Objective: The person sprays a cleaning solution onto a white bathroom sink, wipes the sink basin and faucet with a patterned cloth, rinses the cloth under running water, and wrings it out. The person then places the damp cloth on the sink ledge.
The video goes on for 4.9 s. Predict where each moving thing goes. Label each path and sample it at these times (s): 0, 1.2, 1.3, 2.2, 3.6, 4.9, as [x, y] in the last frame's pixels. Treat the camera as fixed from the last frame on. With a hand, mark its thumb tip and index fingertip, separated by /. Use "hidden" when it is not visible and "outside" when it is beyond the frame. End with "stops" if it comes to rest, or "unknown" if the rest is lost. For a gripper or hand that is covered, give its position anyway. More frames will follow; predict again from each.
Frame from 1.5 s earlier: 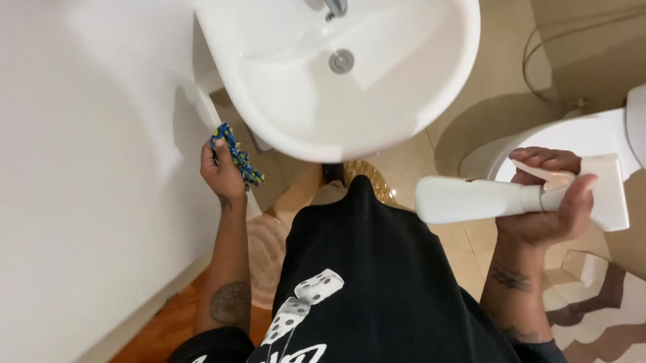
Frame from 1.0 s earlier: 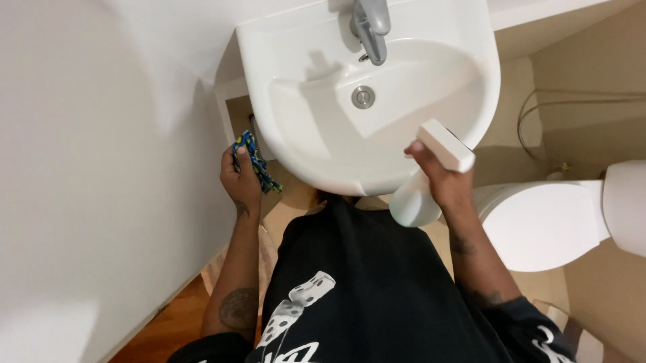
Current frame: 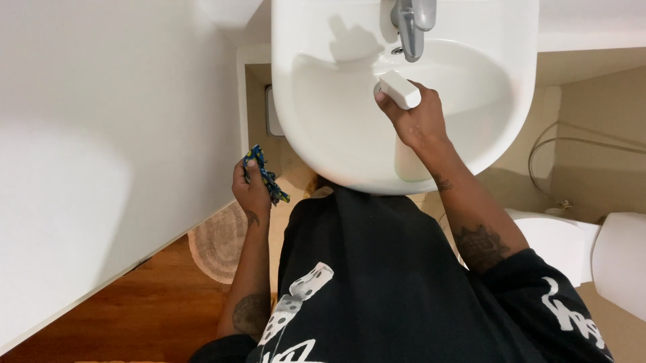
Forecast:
white spray bottle: [406, 129] [517, 151] [525, 149] [521, 148] [475, 130] [482, 217]
blue and yellow patterned cloth: [265, 175] [272, 175] [272, 175] [273, 176] [274, 178] [285, 188]
left hand: [247, 161]/[251, 158] [260, 159]/[262, 156] [258, 160]/[259, 155] [259, 159]/[263, 157] [260, 162]/[264, 160] [273, 169]/[274, 168]
right hand: [379, 96]/[391, 104] [503, 109]/[507, 126] [516, 109]/[519, 134] [513, 103]/[514, 126] [448, 91]/[455, 91] [461, 189]/[471, 196]

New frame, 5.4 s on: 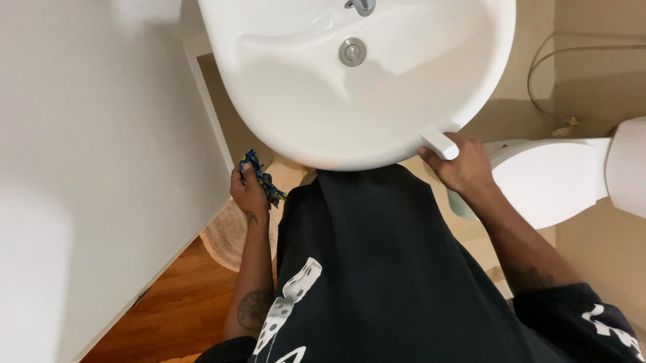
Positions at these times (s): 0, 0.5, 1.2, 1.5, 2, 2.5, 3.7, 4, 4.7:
white spray bottle: [449, 169] [415, 163] [482, 135] [481, 133] [477, 146] [490, 166] [378, 166] [375, 156] [409, 185]
blue and yellow patterned cloth: [262, 178] [261, 181] [262, 182] [261, 180] [262, 179] [264, 181] [268, 184] [267, 186] [272, 170]
left hand: [243, 164]/[247, 161] [240, 167]/[244, 164] [242, 166]/[247, 165] [243, 165]/[245, 162] [245, 164]/[246, 163] [246, 166]/[250, 164] [248, 169]/[252, 166] [249, 173]/[252, 171] [253, 155]/[259, 150]
right hand: [421, 153]/[438, 156] [379, 153]/[394, 147] [463, 118]/[477, 120] [468, 117]/[479, 107] [462, 123]/[475, 126] [478, 146]/[489, 156] [345, 179]/[349, 165] [336, 164]/[348, 155] [373, 182]/[383, 179]

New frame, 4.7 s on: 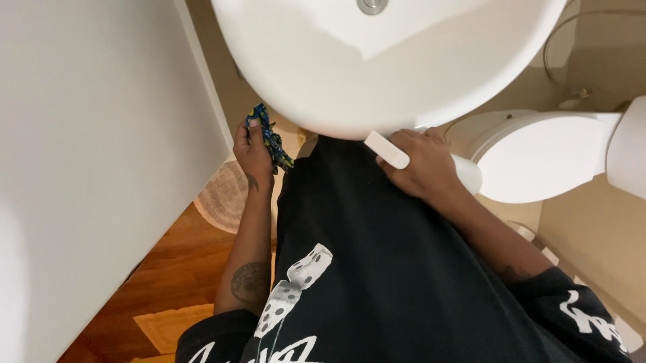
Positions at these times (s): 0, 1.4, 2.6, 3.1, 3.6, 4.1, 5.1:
white spray bottle: [422, 163] [599, 65] outside outside [467, 35] [539, 236] [600, 192]
blue and yellow patterned cloth: [270, 138] [287, 161] [273, 171] [241, 152] outside outside [267, 113]
left hand: [248, 120]/[254, 115] [269, 145]/[272, 141] [252, 163]/[258, 159] [215, 153]/[218, 152] outside outside [260, 103]/[254, 99]
right hand: [382, 158]/[393, 154] [586, 31]/[595, 29] outside outside [463, 25]/outside [567, 233]/[572, 226] [638, 188]/outside

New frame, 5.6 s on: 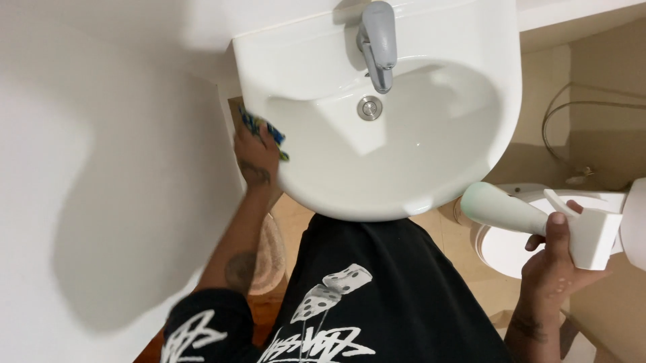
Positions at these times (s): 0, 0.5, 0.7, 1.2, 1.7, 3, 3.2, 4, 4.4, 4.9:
white spray bottle: [537, 220] [514, 237] [515, 243] [514, 229] [506, 233] [500, 218] [501, 217] [453, 193] [327, 65] [375, 47]
blue and yellow patterned cloth: [263, 131] [276, 56] [292, 49] [320, 36] [337, 27] [349, 72] [333, 121] [290, 152] [208, 172] [255, 156]
left hand: [260, 125]/[246, 120] [296, 60]/[290, 43] [322, 59]/[325, 44] [305, 25]/[311, 17] [341, 8]/[337, 15] [364, 94]/[370, 104] [332, 107]/[329, 111] [263, 137]/[270, 130] [178, 149]/[194, 154] [215, 137]/[230, 143]
right hand: [558, 213]/[570, 214] [530, 230]/[532, 231] [533, 237]/[531, 239] [532, 225]/[534, 224] [523, 228]/[523, 228] [520, 211]/[525, 211] [521, 208]/[529, 208] [458, 188]/[484, 184] [319, 55]/[342, 42] [381, 10]/outside

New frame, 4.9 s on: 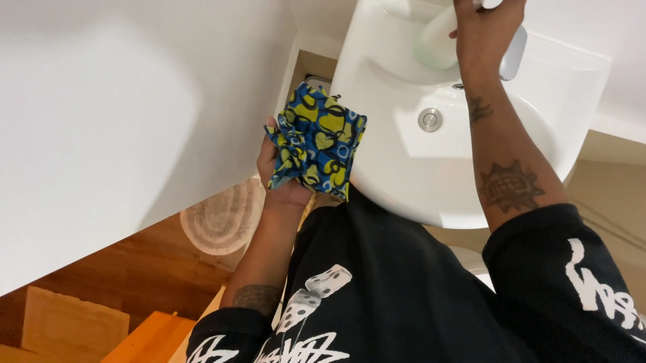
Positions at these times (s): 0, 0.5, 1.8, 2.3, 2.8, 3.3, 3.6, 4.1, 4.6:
white spray bottle: [447, 32] [355, 21] stops
blue and yellow patterned cloth: [316, 141] [306, 136] [343, 140] [354, 160] [323, 159] [320, 168] [328, 164] [335, 147] [406, 121]
left hand: [280, 121]/[293, 127] [273, 126]/[287, 129] [306, 121]/[322, 125] [312, 132]/[329, 134] [295, 134]/[316, 133] [289, 142]/[311, 136] [294, 137]/[318, 132] [297, 122]/[317, 117] [398, 138]/[379, 108]
right hand: outside [361, 140]/[360, 116] [433, 131]/[435, 104] [452, 76]/[452, 81] [479, 47]/[488, 50] [387, 42]/[416, 45] [343, 127]/[331, 103] [331, 179]/[333, 124] [420, 117]/[401, 112]

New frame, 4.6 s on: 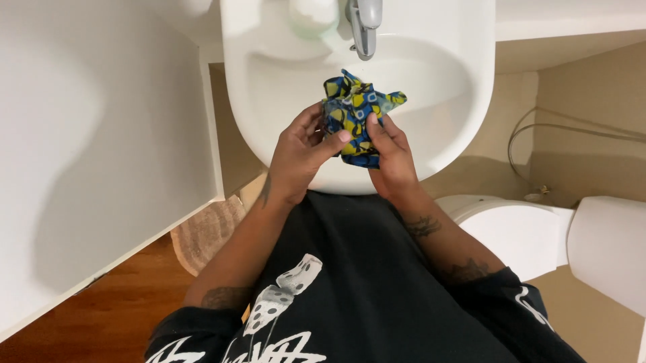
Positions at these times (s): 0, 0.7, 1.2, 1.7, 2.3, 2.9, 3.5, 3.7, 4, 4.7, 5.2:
blue and yellow patterned cloth: [358, 116] [388, 112] [385, 113] [374, 107] [387, 135] [366, 129] [363, 120] [376, 112] [404, 111] [514, 67] [410, 15]
left hand: [349, 132]/[333, 100] [388, 146]/[378, 113] [372, 136]/[362, 105] [317, 105]/[313, 99] [335, 119]/[338, 106] [323, 96]/[323, 91] [304, 97]/[309, 94] [305, 105]/[313, 99] [378, 134]/[385, 129] [291, 122]/[292, 109] [296, 144]/[278, 120]
right hand: [371, 113]/[354, 107] [404, 130]/[400, 102] [417, 122]/[385, 102] [414, 118]/[389, 99] [418, 118]/[389, 84] [401, 135]/[381, 110] [405, 115]/[381, 99] [421, 110]/[404, 87] [415, 111]/[402, 87] [507, 61]/[538, 48] [375, 43]/[380, 3]

